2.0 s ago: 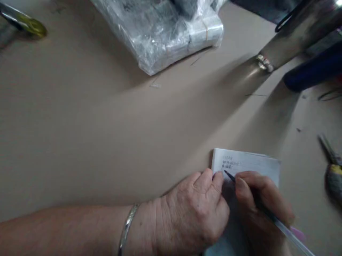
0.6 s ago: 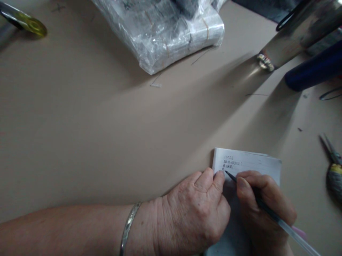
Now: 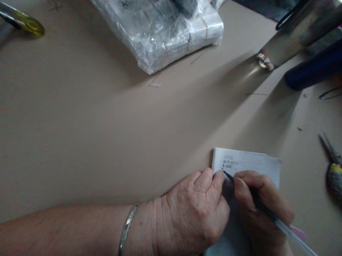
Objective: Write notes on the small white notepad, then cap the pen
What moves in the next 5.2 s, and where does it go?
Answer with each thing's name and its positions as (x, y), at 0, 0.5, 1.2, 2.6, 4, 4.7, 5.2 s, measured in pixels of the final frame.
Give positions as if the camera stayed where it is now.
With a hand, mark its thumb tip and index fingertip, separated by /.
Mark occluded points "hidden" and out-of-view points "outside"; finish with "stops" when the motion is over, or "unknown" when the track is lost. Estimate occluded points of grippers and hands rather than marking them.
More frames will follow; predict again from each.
ballpoint pen: (269, 214) (269, 212) (270, 213) (271, 213) (273, 214) (277, 215) (275, 213)
right hand: (236, 182)/(239, 189) (236, 180)/(238, 186) (238, 181)/(240, 189) (238, 181)/(240, 187) (239, 181)/(242, 189) (243, 180)/(244, 185) (240, 181)/(243, 188)

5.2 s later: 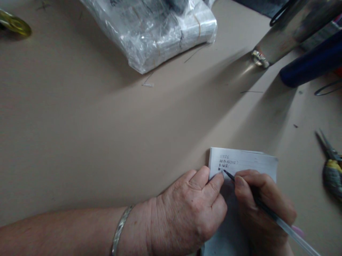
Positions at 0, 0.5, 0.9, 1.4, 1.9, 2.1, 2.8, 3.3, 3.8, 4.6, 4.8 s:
ballpoint pen: (271, 213) (270, 213) (276, 215) (272, 213) (274, 214) (273, 215) (273, 214) (273, 215) (273, 215) (281, 215) (276, 214)
right hand: (236, 181)/(239, 188) (237, 182)/(239, 189) (241, 181)/(242, 186) (239, 181)/(240, 186) (240, 181)/(242, 187) (238, 182)/(240, 189) (240, 180)/(240, 189) (238, 181)/(240, 189) (240, 181)/(242, 189) (244, 182)/(246, 188) (241, 180)/(243, 187)

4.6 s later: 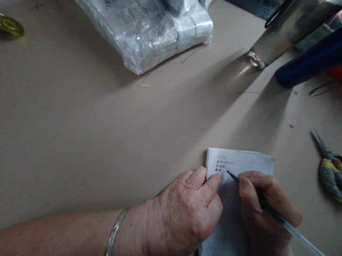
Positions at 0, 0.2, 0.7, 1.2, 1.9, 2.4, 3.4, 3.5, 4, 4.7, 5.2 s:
ballpoint pen: (276, 215) (272, 214) (270, 213) (272, 214) (273, 214) (271, 215) (274, 216) (273, 215) (273, 216) (284, 214) (277, 213)

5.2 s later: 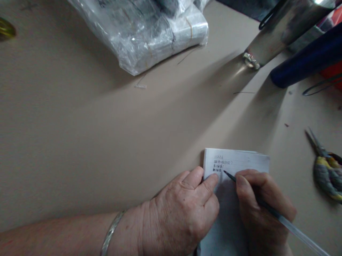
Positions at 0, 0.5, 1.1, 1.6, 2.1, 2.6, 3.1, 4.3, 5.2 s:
small white notepad: (234, 204) (234, 204) (234, 204) (234, 204) (234, 204) (234, 204) (234, 204) (234, 204) (214, 201)
ballpoint pen: (273, 212) (274, 211) (281, 208) outside hidden hidden hidden outside (244, 243)
pink clip: (289, 241) (289, 241) (289, 241) (289, 241) (289, 241) (289, 241) (289, 241) (289, 241) (263, 235)
left hand: (211, 212)/(209, 208) (212, 212)/(209, 207) (210, 210)/(208, 208) outside/(224, 248) unknown
right hand: (240, 180)/(241, 186) (237, 180)/(240, 187) (252, 179)/(259, 177) (333, 218)/(299, 192) unknown

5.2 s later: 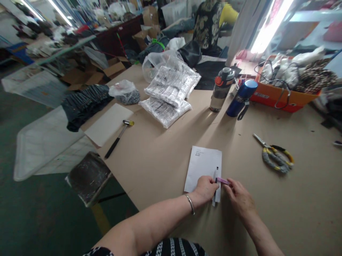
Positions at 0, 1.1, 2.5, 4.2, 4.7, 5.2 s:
small white notepad: (204, 172) (201, 169) (197, 168) (280, 142) (302, 68) (302, 73)
ballpoint pen: (215, 185) (214, 177) (209, 176) (320, 152) (328, 64) hidden
clear pen cap: (214, 201) hidden hidden (319, 175) hidden hidden
pink clip: (223, 181) (214, 185) (203, 187) outside hidden hidden
left hand: (217, 186)/(217, 188) (213, 185)/(213, 185) (207, 192)/(208, 191) unknown
right hand: (226, 186)/(226, 181) (218, 185)/(216, 185) (209, 184)/(209, 184) (293, 155)/(277, 151) (303, 78)/(303, 84) (286, 174)/(282, 172)

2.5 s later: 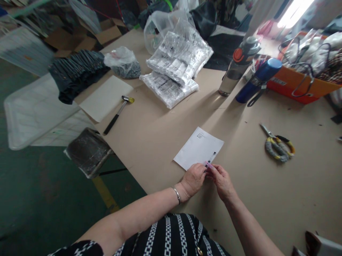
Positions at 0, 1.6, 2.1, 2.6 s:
small white notepad: (199, 151) (295, 130) (339, 48) (337, 55)
ballpoint pen: (211, 159) (339, 142) outside hidden
pink clip: (210, 166) outside hidden hidden
right hand: (211, 166)/(209, 166) (309, 143)/(289, 139) (337, 60)/(334, 69) (292, 162)/(286, 160)

